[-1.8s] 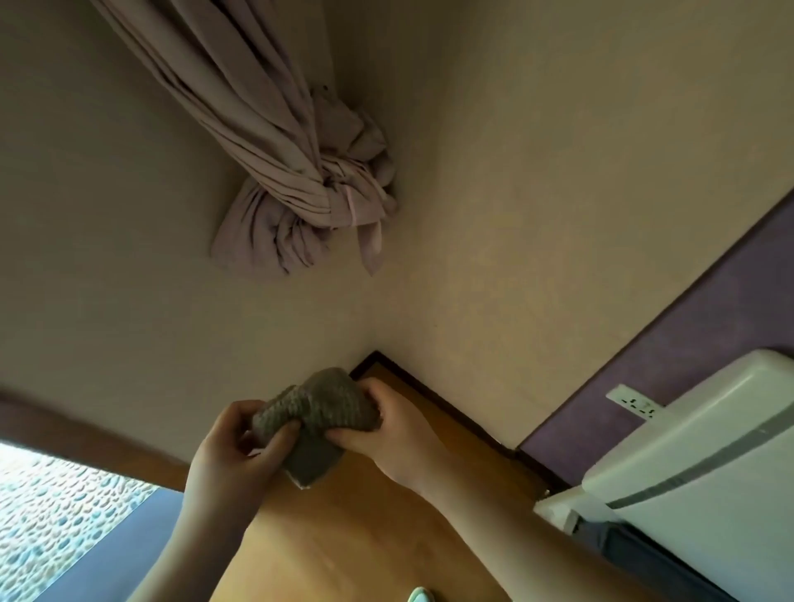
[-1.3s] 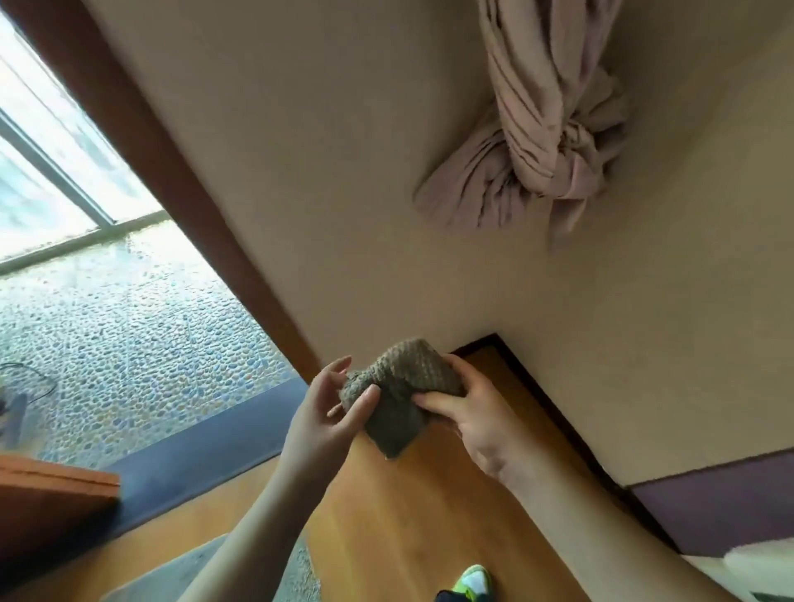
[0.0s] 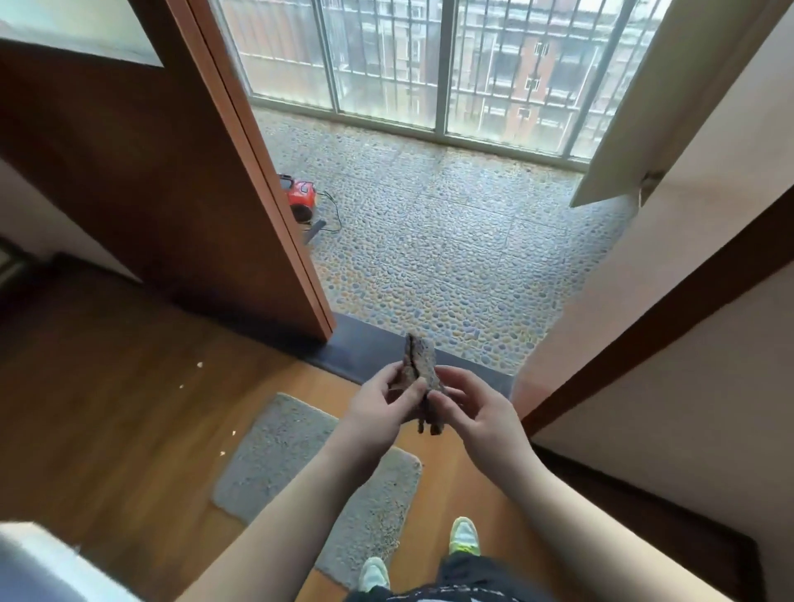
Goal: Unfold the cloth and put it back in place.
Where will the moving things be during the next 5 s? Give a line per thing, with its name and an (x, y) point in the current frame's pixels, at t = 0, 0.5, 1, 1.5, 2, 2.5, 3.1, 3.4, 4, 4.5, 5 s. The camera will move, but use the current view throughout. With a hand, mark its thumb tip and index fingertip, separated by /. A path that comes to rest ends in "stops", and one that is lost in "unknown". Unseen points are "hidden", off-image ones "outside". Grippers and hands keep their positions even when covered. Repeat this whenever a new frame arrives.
grey knitted cloth: (421, 380) (418, 358) (257, 410) outside outside outside outside outside outside outside outside
left hand: (422, 379)/(427, 368) (390, 355)/(388, 344) (188, 411)/(187, 410) outside outside outside outside outside outside outside outside
right hand: (430, 395)/(431, 370) (436, 341)/(424, 344) (293, 341)/(282, 352) outside outside outside outside outside outside outside outside

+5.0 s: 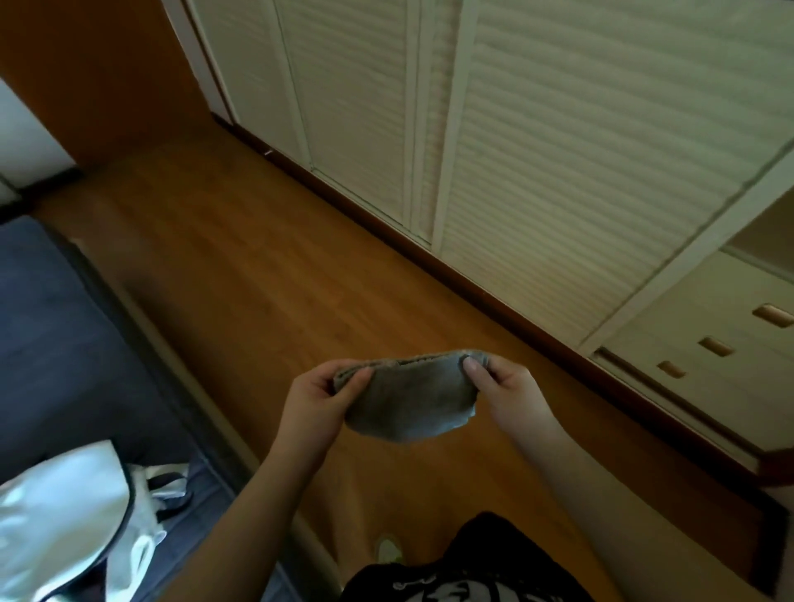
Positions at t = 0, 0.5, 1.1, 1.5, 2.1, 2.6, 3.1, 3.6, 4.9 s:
grey knitted cloth: (412, 395) (400, 256) (279, 189) (231, 150) (228, 88) (161, 86) (117, 66) (101, 38) outside
left hand: (365, 374)/(373, 370) (366, 250)/(367, 251) (240, 194)/(237, 187) (197, 157)/(185, 154) (211, 107)/(210, 103) (162, 96)/(145, 91) (94, 88)/(99, 89) (84, 58)/(89, 61) outside
right hand: (465, 359)/(452, 364) (436, 236)/(427, 221) (308, 163)/(309, 163) (261, 130)/(255, 116) (230, 73)/(224, 66) (154, 69)/(149, 64) (116, 51)/(109, 45) (94, 31)/(86, 22) outside

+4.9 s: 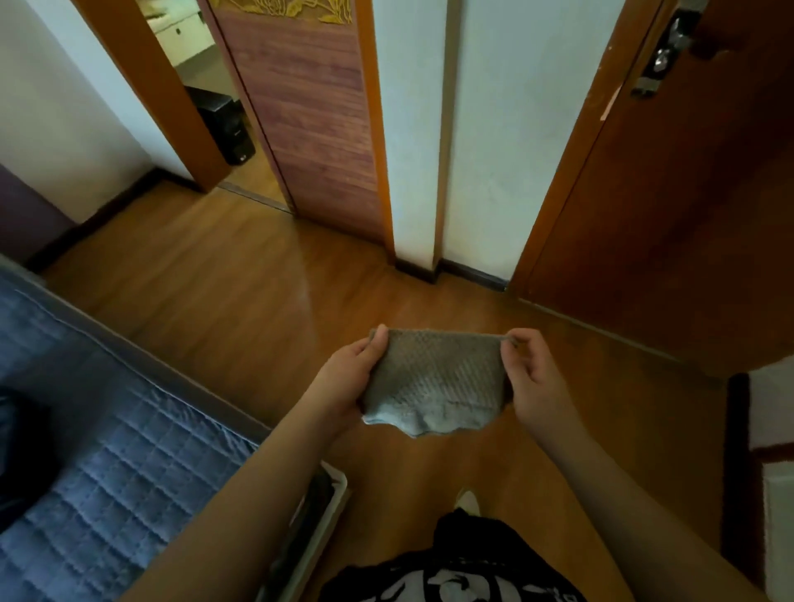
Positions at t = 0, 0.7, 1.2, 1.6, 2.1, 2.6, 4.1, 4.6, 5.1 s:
grey knitted cloth: (435, 380) (286, 240) (255, 173) (232, 119) (158, 128) (108, 103) (4, 81) (21, 60) (10, 74)
left hand: (389, 329)/(401, 348) (245, 232)/(244, 221) (212, 157)/(217, 168) (204, 111)/(201, 121) (133, 141)/(118, 130) (92, 111)/(69, 103) outside outside/(2, 64) outside/(1, 84)
right hand: (504, 339)/(496, 341) (315, 203)/(313, 210) (271, 133)/(280, 147) (242, 97)/(241, 109) (165, 110)/(159, 104) (112, 84)/(122, 86) (30, 83)/(38, 80) (32, 50)/(35, 56) (14, 60)/(24, 70)

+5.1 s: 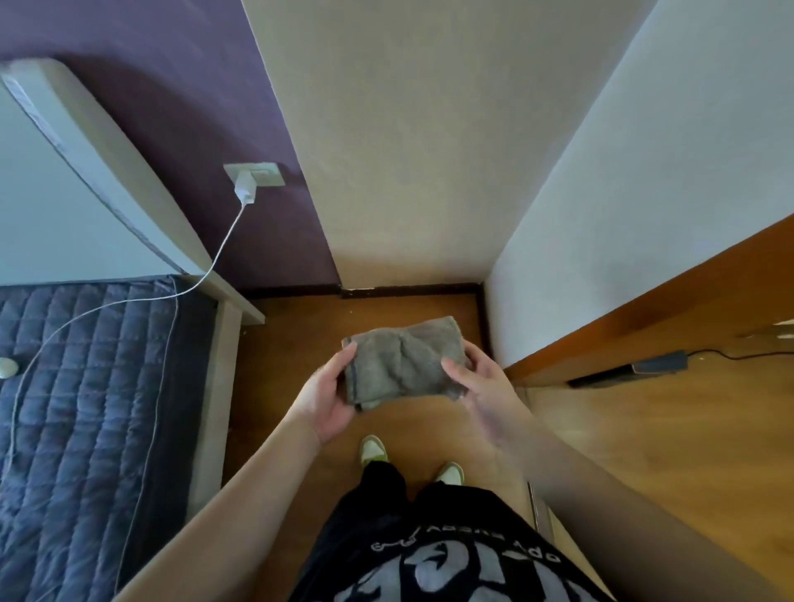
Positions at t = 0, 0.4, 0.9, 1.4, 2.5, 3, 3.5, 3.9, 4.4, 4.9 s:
grey knitted cloth: (404, 362) (408, 327) (450, 315) (447, 300) (446, 321) (445, 329) (444, 333) (445, 334) (444, 329) (456, 311)
left hand: (357, 343)/(376, 345) (368, 306)/(373, 296) (414, 306)/(405, 292) (424, 301)/(413, 295) (428, 326)/(422, 320) (431, 333)/(436, 323) (437, 336)/(442, 321) (436, 340)/(440, 319) (441, 344)/(443, 321) (454, 326)/(455, 302)
right hand: (440, 360)/(441, 343) (449, 325)/(448, 307) (482, 318)/(494, 300) (465, 306)/(467, 293) (467, 334)/(465, 325) (450, 340)/(456, 327) (446, 359)/(446, 341) (445, 356)/(449, 353) (445, 329)/(455, 322) (458, 309)/(467, 302)

